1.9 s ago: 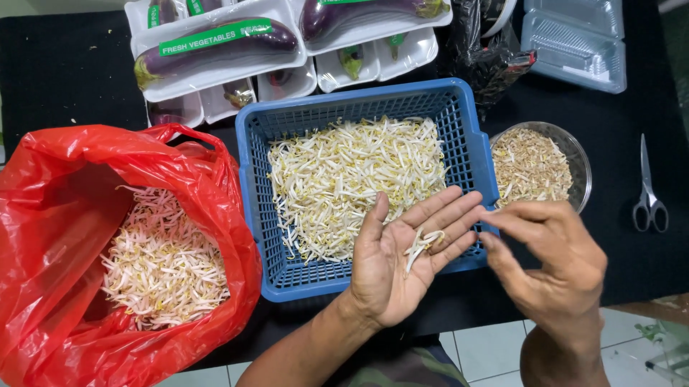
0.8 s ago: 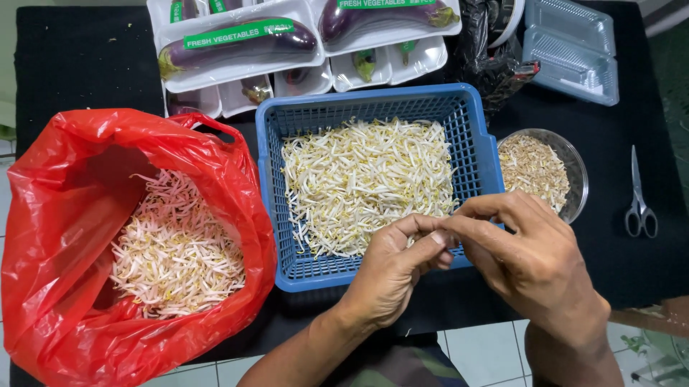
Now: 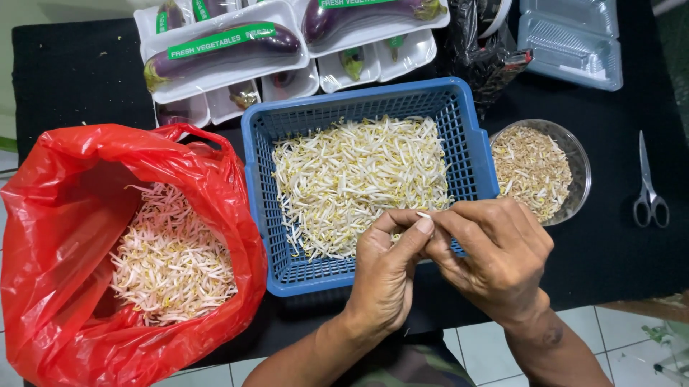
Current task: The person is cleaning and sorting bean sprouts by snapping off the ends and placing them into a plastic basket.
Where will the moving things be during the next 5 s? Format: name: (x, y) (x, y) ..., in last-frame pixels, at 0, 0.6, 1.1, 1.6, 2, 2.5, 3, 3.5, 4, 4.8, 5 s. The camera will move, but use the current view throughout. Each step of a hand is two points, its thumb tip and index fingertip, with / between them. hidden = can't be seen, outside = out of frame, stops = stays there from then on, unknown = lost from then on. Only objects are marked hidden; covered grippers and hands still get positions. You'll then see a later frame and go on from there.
small handful of bean sprouts: (424, 216) hidden hidden (410, 222) (410, 216) (406, 222) (403, 227) (400, 232) (406, 240) (408, 243) (405, 251)
left hand: (426, 224)/(423, 222) (432, 221)/(438, 214) (404, 203)/(414, 213) (363, 169)/(443, 165) (366, 162)/(441, 154) (426, 200)/(435, 191) (426, 206)/(432, 215) (365, 178)/(440, 178) (364, 182)/(434, 173) (388, 188)/(440, 188) (427, 212)/(444, 203)
right hand: (428, 221)/(436, 215) (504, 207)/(499, 213) (475, 208)/(469, 213) (506, 190)/(507, 182) (428, 209)/(423, 194) (434, 205)/(440, 199) (449, 201)/(439, 178) (527, 190)/(534, 177) (416, 228)/(410, 206) (442, 226)/(435, 210) (449, 213)/(444, 203)

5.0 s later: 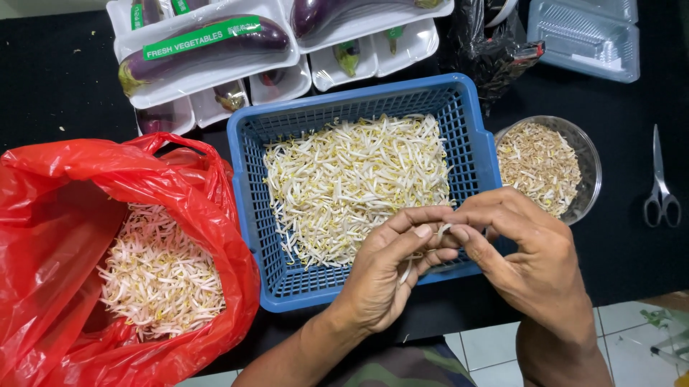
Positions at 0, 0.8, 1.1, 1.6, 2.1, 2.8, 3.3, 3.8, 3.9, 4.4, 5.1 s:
small handful of bean sprouts: (408, 267) (413, 272) (405, 268) hidden hidden (410, 250) (408, 255) (409, 260) (408, 260) (431, 214) (404, 251)
left hand: (431, 226)/(449, 214) (429, 218)/(444, 193) (419, 212)/(436, 186) (423, 216)/(426, 210) (429, 218)/(428, 210) (346, 185)/(429, 168) (358, 188)/(436, 169) (360, 189)/(433, 174) (367, 190)/(435, 178) (437, 222)/(435, 206) (360, 186)/(435, 180)
right hand: (455, 230)/(450, 219) (471, 239)/(477, 212) (427, 240)/(436, 219) (434, 217)/(444, 211) (448, 212)/(447, 212) (533, 203)/(533, 194) (426, 249)/(420, 229) (411, 244)/(405, 229) (417, 243)/(410, 227) (446, 216)/(449, 210) (526, 185)/(533, 185)

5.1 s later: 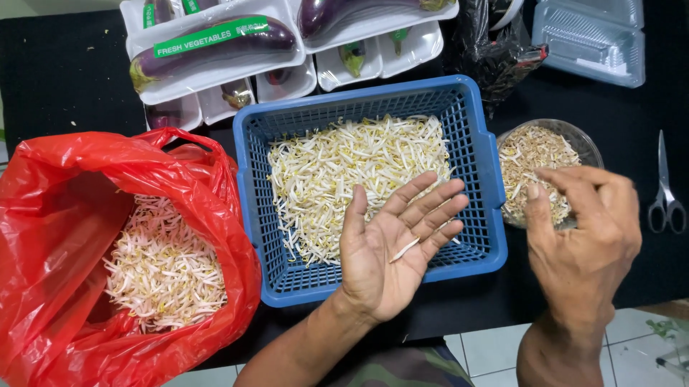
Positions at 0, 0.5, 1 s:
small handful of bean sprouts: (405, 250) (421, 239) (439, 226)
left hand: (363, 185)/(437, 181) (363, 189)/(431, 179) (430, 231)/(432, 223)
right hand: (528, 187)/(535, 187) (409, 265)/(399, 248) (445, 229)/(445, 218)

